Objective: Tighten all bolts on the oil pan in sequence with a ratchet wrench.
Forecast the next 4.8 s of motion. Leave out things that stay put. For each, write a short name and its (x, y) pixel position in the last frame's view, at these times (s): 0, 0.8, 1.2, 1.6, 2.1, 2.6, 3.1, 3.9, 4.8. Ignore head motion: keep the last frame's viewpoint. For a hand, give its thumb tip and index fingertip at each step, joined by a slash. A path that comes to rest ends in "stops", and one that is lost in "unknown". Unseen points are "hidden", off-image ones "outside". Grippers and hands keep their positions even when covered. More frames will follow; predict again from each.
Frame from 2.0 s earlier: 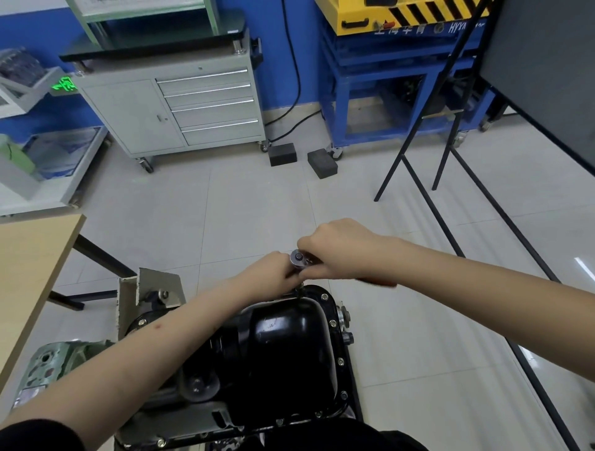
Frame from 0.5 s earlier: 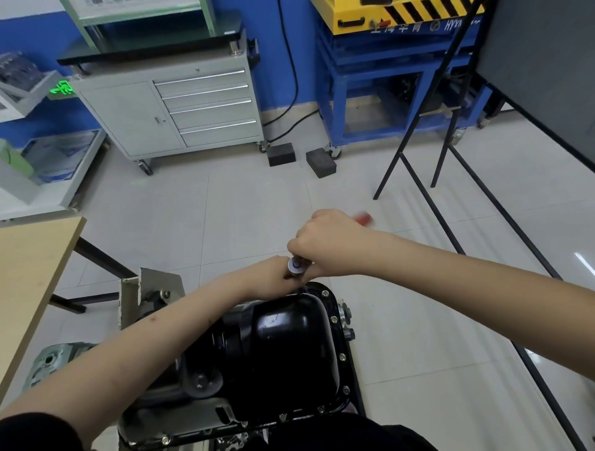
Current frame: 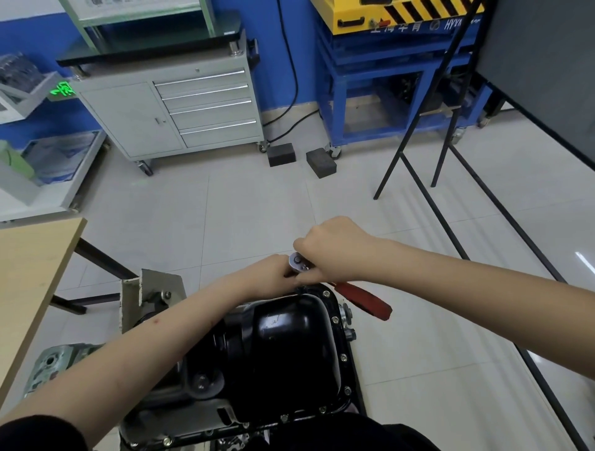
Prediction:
ratchet wrench with red handle: (338, 286) (341, 275) (340, 263) (340, 261) (340, 269) (338, 283) (339, 275) (336, 295) (341, 277)

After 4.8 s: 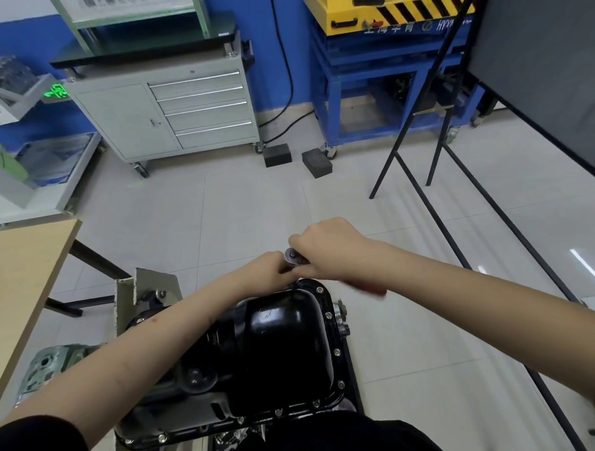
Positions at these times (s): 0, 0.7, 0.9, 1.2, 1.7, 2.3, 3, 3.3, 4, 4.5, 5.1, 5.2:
ratchet wrench with red handle: (333, 272) (313, 235) (332, 275) (325, 243) (336, 281) (327, 250) (335, 273) (305, 229) (331, 258) (328, 260) (296, 228) (315, 233)
right hand: (288, 261)/(299, 248) (295, 253)/(286, 248) (289, 268)/(296, 250) (294, 260)/(295, 251) (287, 265)/(301, 249) (290, 258)/(287, 250) (285, 263)/(298, 246) (296, 251)/(285, 249) (287, 261)/(296, 244) (285, 262)/(287, 244) (302, 248)/(287, 250) (298, 251)/(287, 243)

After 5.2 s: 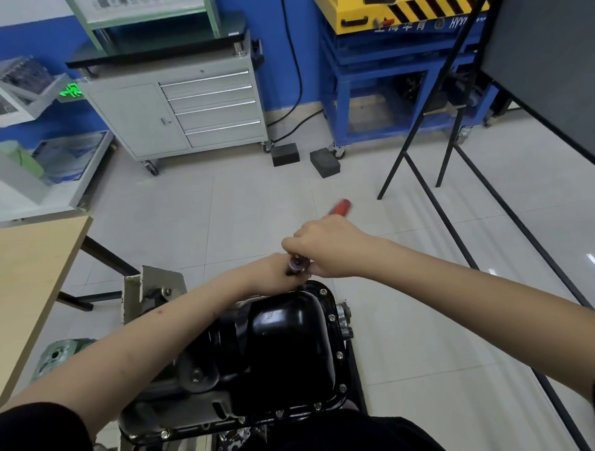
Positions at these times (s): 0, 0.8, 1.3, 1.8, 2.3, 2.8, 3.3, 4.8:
ratchet wrench with red handle: (319, 235) (305, 243) (326, 256) (340, 246) (343, 258) (327, 249) (320, 222) (363, 270)
left hand: (307, 272)/(298, 281) (303, 275)/(288, 278) (310, 283)/(293, 285) (350, 244)/(339, 262) (353, 276)/(344, 278) (293, 290)/(302, 283) (308, 264)/(310, 257) (326, 297)/(317, 289)
right hand: (301, 253)/(290, 245) (292, 271)/(287, 243) (310, 268)/(337, 262) (332, 252)/(336, 261) (316, 264)/(344, 272) (313, 252)/(337, 256) (308, 218)/(337, 226) (353, 270)/(368, 277)

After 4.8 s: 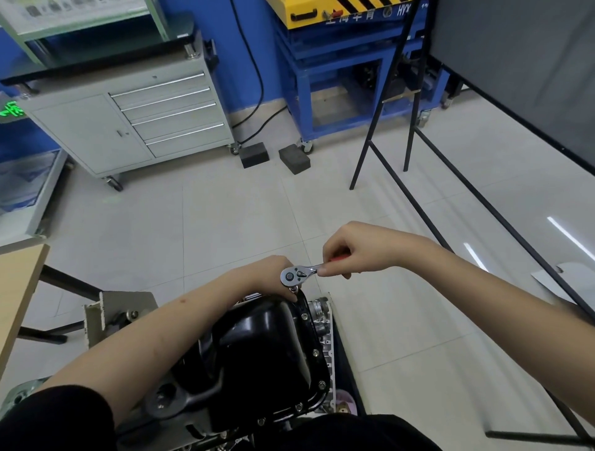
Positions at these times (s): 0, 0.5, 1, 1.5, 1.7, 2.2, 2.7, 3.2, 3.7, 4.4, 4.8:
ratchet wrench with red handle: (327, 266) (331, 268) (337, 265) (336, 300) (313, 238) (323, 252) (321, 272) (328, 274) (327, 259) (328, 269) (332, 278)
left hand: (296, 297)/(287, 290) (290, 293)/(290, 288) (305, 291)/(288, 289) (300, 282)/(290, 288) (302, 278)/(295, 289) (296, 280)/(286, 286) (291, 276)/(281, 284) (299, 278)/(283, 285) (296, 275)/(283, 282) (288, 278)/(282, 285) (294, 282)/(284, 285)
right hand: (314, 268)/(329, 273) (292, 272)/(289, 259) (291, 269)/(300, 256) (288, 280)/(301, 264) (295, 266)/(284, 263) (287, 270)/(286, 257) (282, 275)/(282, 253) (282, 276)/(291, 252) (286, 267)/(294, 253) (280, 269)/(292, 255) (280, 283)/(301, 267)

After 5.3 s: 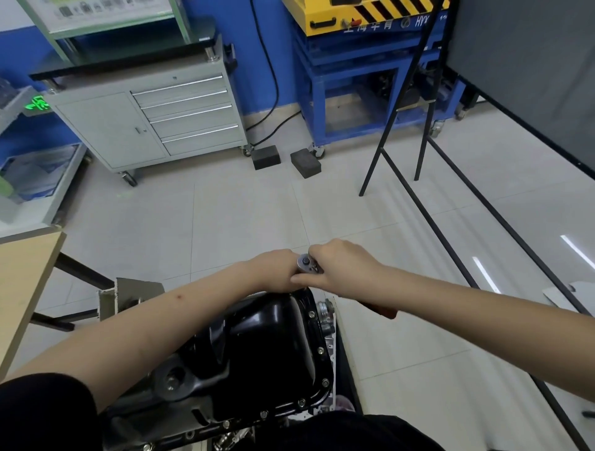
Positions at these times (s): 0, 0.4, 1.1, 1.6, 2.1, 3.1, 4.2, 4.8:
ratchet wrench with red handle: (347, 286) (322, 234) (339, 278) (336, 245) (346, 281) (345, 283) (314, 232) (321, 237)
right hand: (288, 277)/(313, 264) (308, 259)/(300, 257) (288, 268)/(303, 253) (299, 258)/(297, 248) (291, 261)/(314, 262) (294, 274)/(308, 259) (316, 265)/(313, 263) (307, 269)/(307, 260)

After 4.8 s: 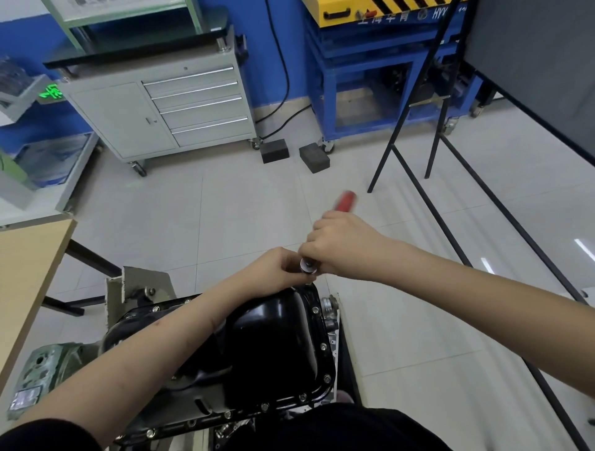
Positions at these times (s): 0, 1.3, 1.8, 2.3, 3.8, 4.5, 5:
ratchet wrench with red handle: (327, 232) (348, 251) (326, 238) (341, 245) (347, 300) (349, 255) (350, 284)
left hand: (316, 276)/(305, 281) (328, 278)/(321, 280) (318, 275)/(302, 284) (317, 271)/(298, 276) (314, 278)/(318, 282) (319, 279)/(308, 284) (317, 284)/(320, 284)
right hand: (312, 264)/(313, 256) (338, 258)/(341, 259) (314, 235)/(314, 229) (341, 243)/(326, 238) (336, 310)/(352, 300) (353, 256)/(369, 256) (342, 302)/(365, 307)

